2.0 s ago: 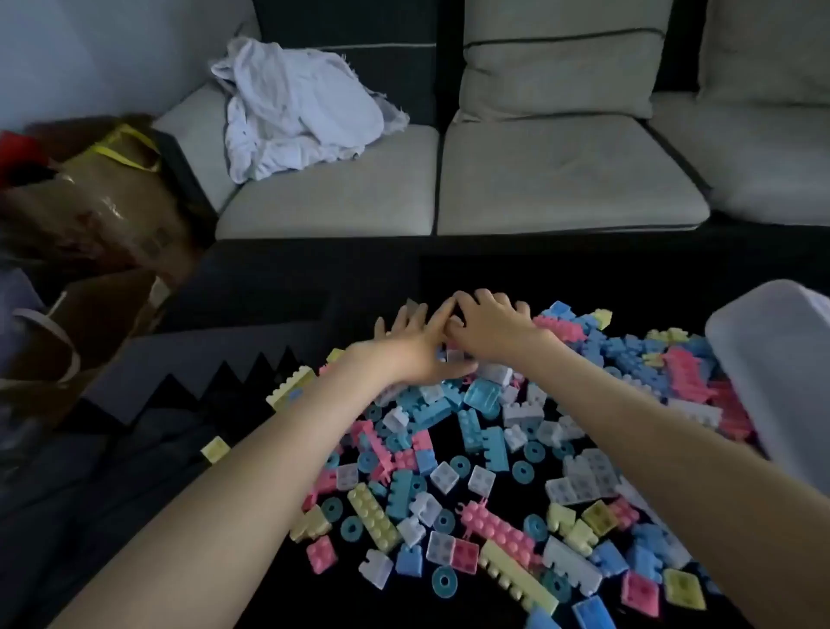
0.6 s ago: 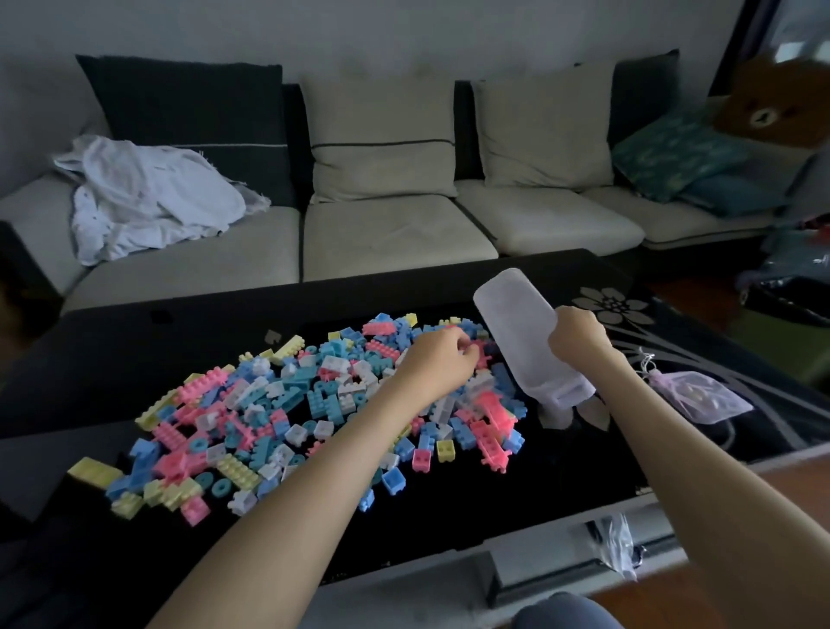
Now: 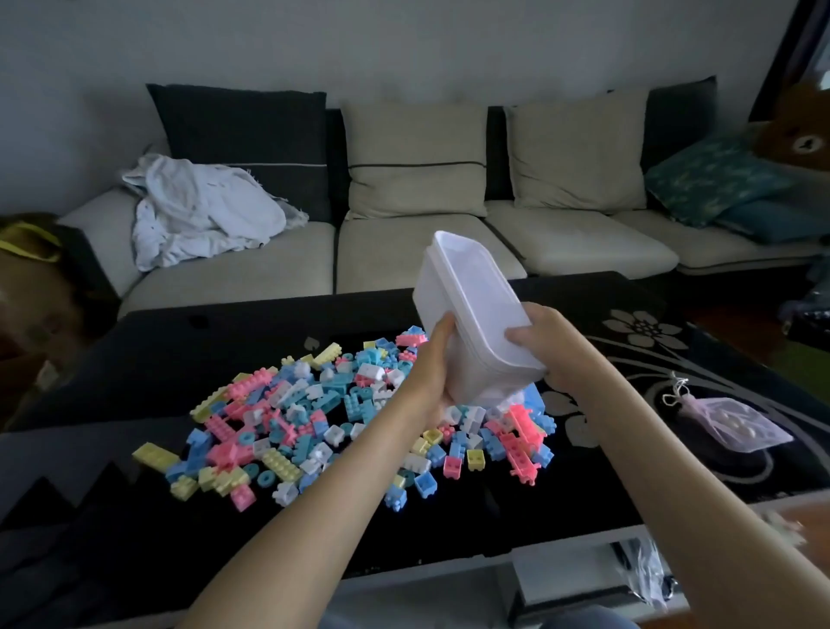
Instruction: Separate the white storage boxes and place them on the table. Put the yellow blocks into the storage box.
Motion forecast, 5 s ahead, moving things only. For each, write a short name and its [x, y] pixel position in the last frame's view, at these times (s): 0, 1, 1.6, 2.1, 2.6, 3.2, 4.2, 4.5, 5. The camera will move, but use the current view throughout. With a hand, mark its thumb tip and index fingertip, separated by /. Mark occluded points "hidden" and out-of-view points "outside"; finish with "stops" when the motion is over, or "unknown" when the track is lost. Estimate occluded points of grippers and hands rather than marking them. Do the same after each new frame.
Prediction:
white storage box with cut-out handles: [477, 309] [144, 390] outside [43, 417] [70, 476] [121, 450] [79, 485] stops
stack of white storage boxes: [467, 335] [111, 415] outside outside outside outside outside stops
long yellow block: [379, 476] [379, 476] [379, 476] [379, 476] [379, 476] [379, 476] [379, 476] [368, 471] [362, 447]
left hand: [457, 309]/[472, 325] [117, 400]/[96, 413] outside outside outside [12, 513]/outside [226, 444]/[240, 423] [267, 482]/[259, 447] [272, 440]/[269, 461]
right hand: [506, 333]/[497, 320] [107, 404]/[166, 396] outside/[19, 471] [77, 402]/[72, 432] [42, 525]/[55, 520] [94, 524]/[103, 506] [292, 449]/[286, 437] [377, 482]/[392, 462] [365, 447]/[374, 433]

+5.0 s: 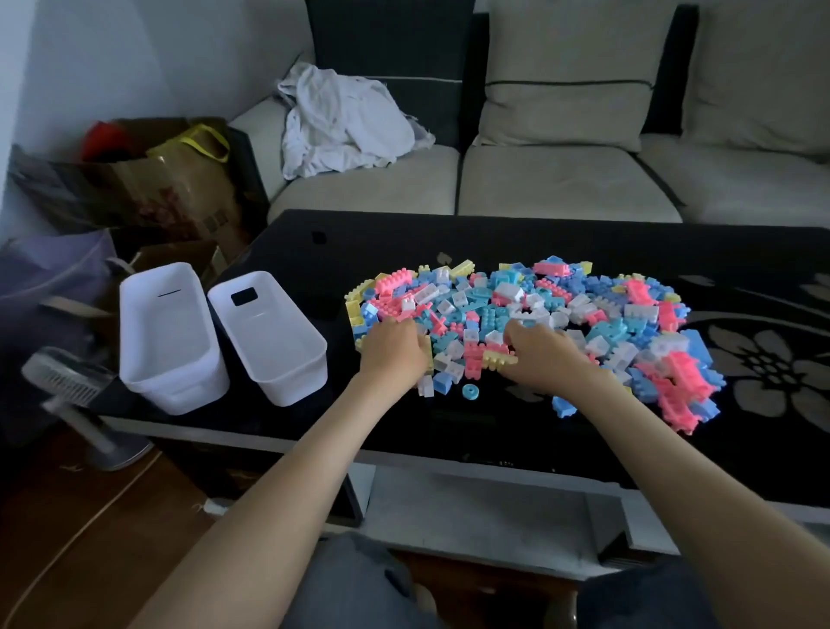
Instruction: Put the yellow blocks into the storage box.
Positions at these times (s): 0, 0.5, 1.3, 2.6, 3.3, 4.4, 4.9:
long yellow studded block: [427, 350] hidden hidden hidden hidden [271, 367] [271, 367]
long yellow block: [499, 358] [472, 306] [376, 274] [298, 364] stops
yellow rectangular block: [462, 268] [462, 268] [462, 268] [462, 268] [459, 268] hidden [261, 278]
left hand: [417, 333]/[413, 351] [424, 347]/[416, 345] [365, 253]/[380, 295] [276, 308]/[264, 284] [361, 287]/[359, 290] [273, 313]/[281, 295] [257, 286]/[267, 275]
right hand: [502, 358]/[512, 347] [474, 307]/[472, 316] [372, 288]/[357, 286] [319, 287]/[308, 278] [460, 269]/[456, 260] [337, 320]/[340, 311] [269, 292]/[262, 265]

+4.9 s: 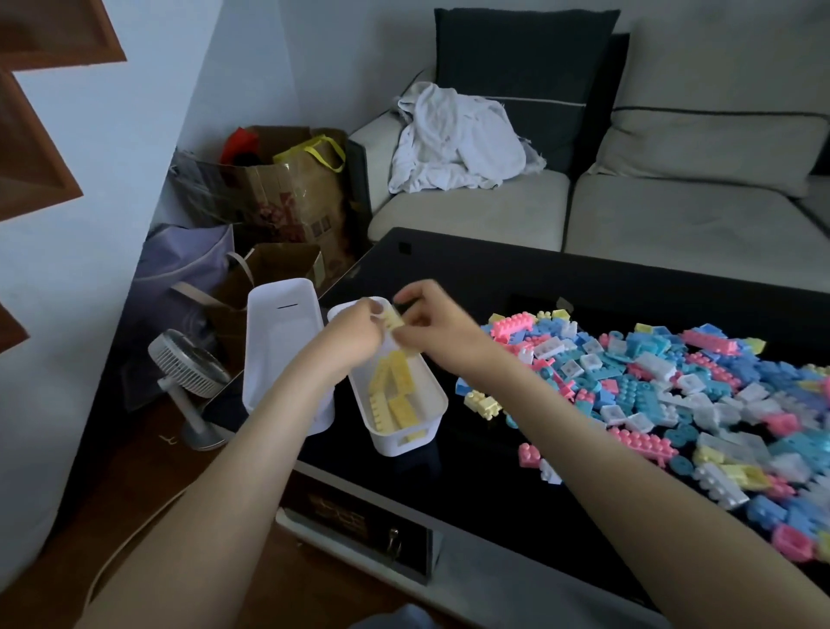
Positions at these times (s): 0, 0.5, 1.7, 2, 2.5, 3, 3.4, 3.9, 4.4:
small yellow block: [509, 401] [509, 401] [541, 385] [542, 369] [549, 359] [454, 325] [397, 364] hidden hidden
left hand: [376, 319]/[384, 307] [462, 326]/[475, 321] [493, 392]/[494, 379] [501, 386]/[496, 385] [513, 386]/[512, 395] [393, 340]/[398, 346] [372, 379]/[386, 356] [441, 349]/[457, 338] [713, 466]/[732, 464]
right hand: [394, 333]/[391, 303] [469, 350]/[459, 338] [534, 385]/[523, 382] [538, 377]/[533, 371] [544, 365]/[532, 359] [444, 328]/[432, 307] [394, 372]/[399, 344] [468, 384]/[458, 334] [780, 499]/[768, 489]

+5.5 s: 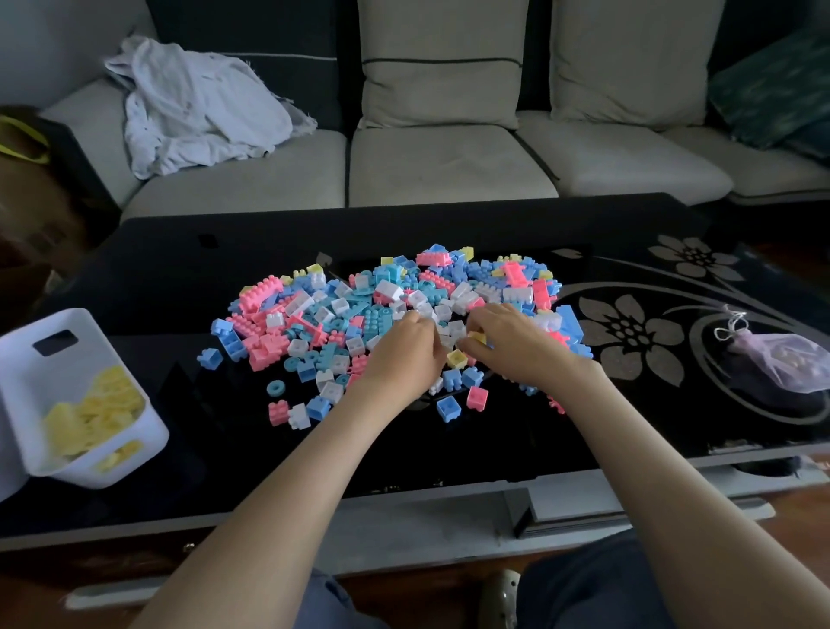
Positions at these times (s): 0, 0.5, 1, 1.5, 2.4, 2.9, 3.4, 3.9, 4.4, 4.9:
yellow square block: [476, 338] [446, 329] [412, 319] [374, 308] hidden hidden hidden hidden hidden hidden
left hand: [442, 340]/[433, 341] [399, 323]/[398, 307] [424, 341]/[407, 341] [331, 275]/[321, 302] [147, 346]/[131, 335] [436, 282]/[442, 267] [516, 291]/[547, 282] [524, 321]/[538, 329] [573, 346]/[573, 338] [564, 327]/[571, 322]
right hand: [457, 337]/[468, 336] [444, 356]/[432, 355] [459, 349]/[442, 360] [357, 307]/[347, 301] [162, 373]/[145, 327] [490, 272]/[476, 267] [558, 306]/[531, 314] [557, 322]/[546, 317] [557, 317]/[563, 316] [601, 307]/[588, 313]

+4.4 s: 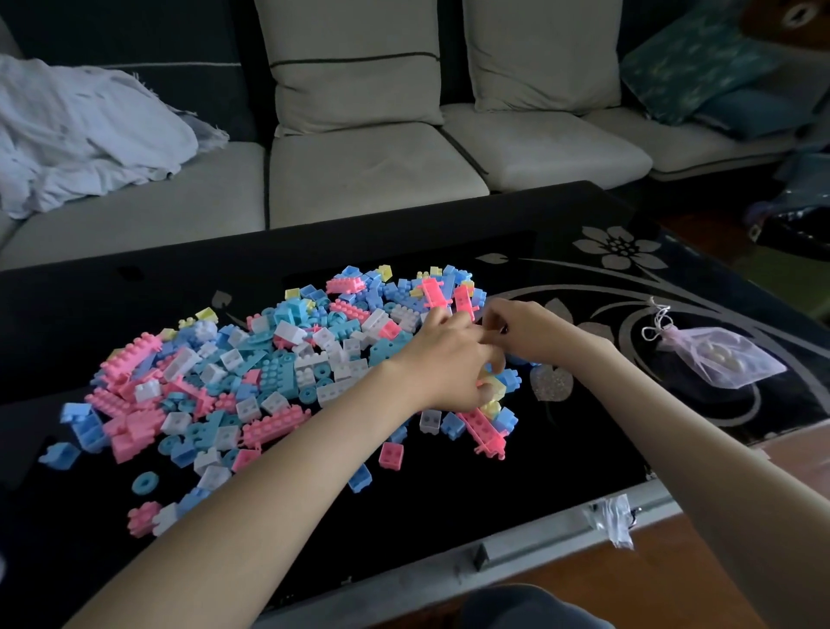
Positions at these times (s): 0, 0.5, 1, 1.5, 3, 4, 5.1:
left hand: [495, 375]/[497, 363] [483, 354]/[491, 346] [452, 354]/[443, 353] [145, 374]/[122, 380] [124, 360]/[143, 347] [1, 393]/[1, 375] outside
right hand: [482, 337]/[487, 335] [522, 325]/[510, 332] [481, 397]/[476, 395] [220, 361]/[220, 357] [188, 338]/[156, 344] outside outside

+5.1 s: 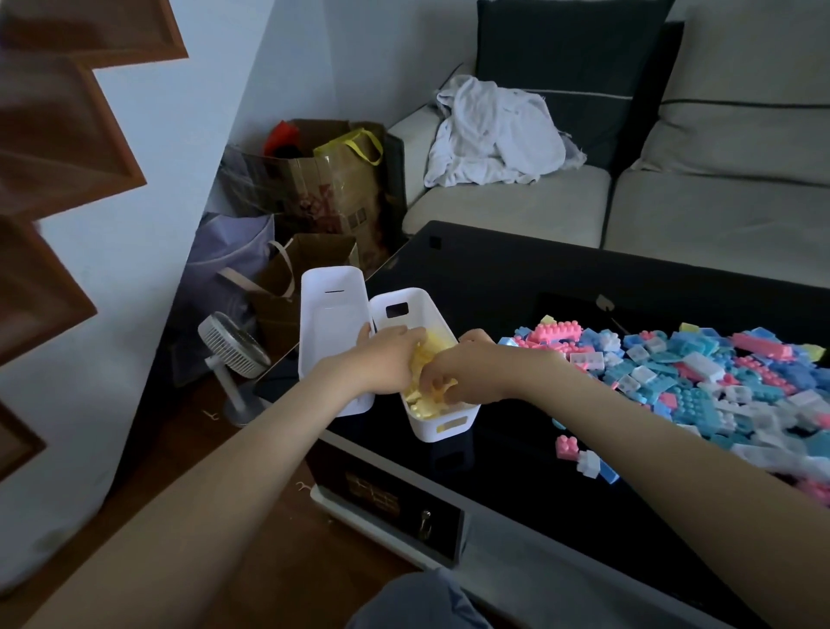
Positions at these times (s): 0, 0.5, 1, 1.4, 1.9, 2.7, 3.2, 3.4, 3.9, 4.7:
left hand: [420, 370]/[427, 331] [414, 363]/[435, 324] [400, 347]/[423, 354] [411, 346]/[427, 314] [511, 319]/[551, 300] [539, 325]/[529, 332] [539, 300]/[529, 318] [563, 269]/[557, 299] [718, 295]/[694, 308] [694, 313]/[695, 322]
right hand: [443, 385]/[416, 385] [446, 379]/[426, 363] [455, 371]/[433, 352] [461, 361]/[442, 366] [558, 329]/[556, 341] [566, 333]/[550, 315] [544, 335]/[531, 336] [569, 323]/[552, 310] [826, 334]/[801, 314] [804, 334]/[801, 322]

